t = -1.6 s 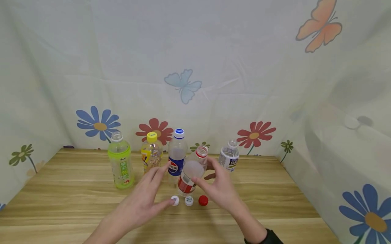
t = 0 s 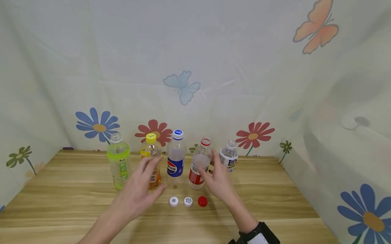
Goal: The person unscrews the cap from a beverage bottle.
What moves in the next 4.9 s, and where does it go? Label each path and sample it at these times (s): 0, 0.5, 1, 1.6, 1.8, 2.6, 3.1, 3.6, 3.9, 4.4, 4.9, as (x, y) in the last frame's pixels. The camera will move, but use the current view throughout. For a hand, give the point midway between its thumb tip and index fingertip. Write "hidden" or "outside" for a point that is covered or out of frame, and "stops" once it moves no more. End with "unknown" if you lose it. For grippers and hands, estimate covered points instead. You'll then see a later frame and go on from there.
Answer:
iced tea bottle with yellow label: (152, 160) (152, 160) (152, 160) (153, 160) (153, 160) (153, 163) (152, 165) (151, 167) (150, 172) (152, 175) (155, 178)
yellow bottle cap: (151, 138) (151, 138) (151, 138) (150, 138) (150, 138) (153, 140) (152, 142) (155, 143) (160, 146) (166, 149) (172, 153)
left hand: (170, 169) (164, 162) (158, 155) (157, 153) (157, 152) (155, 150) (154, 151) (156, 154) (160, 158) (164, 160) (168, 163)

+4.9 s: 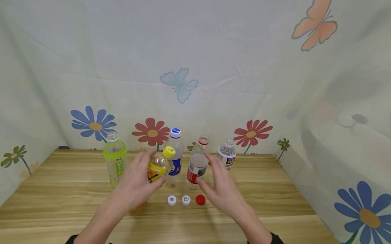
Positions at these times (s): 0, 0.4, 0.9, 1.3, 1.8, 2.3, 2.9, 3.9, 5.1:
iced tea bottle with yellow label: (153, 177) (157, 180) (163, 186) (166, 190) (169, 194) (170, 194) (172, 190) stops
yellow bottle cap: (169, 152) (176, 158) (184, 168) (188, 175) (193, 180) (194, 180) (199, 177) stops
left hand: (166, 162) (171, 167) (179, 177) (181, 182) (184, 186) (185, 187) (185, 184) (180, 188) (181, 188)
right hand: (204, 164) (199, 169) (194, 173) (193, 174) (192, 177) (193, 179) (198, 175) (200, 170) (199, 174)

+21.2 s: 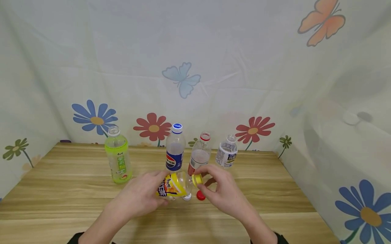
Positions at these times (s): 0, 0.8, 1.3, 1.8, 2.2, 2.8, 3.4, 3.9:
iced tea bottle with yellow label: (169, 186) (170, 188) (170, 188) (170, 188) (170, 188) (170, 188) (169, 187) (166, 179)
yellow bottle cap: (197, 179) (198, 179) (198, 180) (198, 180) (197, 179) (197, 179) (200, 178) (208, 174)
left hand: (175, 187) (176, 187) (176, 188) (176, 187) (176, 188) (175, 188) (174, 187) (173, 178)
right hand: (199, 178) (197, 178) (198, 179) (199, 180) (199, 174) (199, 177) (201, 177) (206, 174)

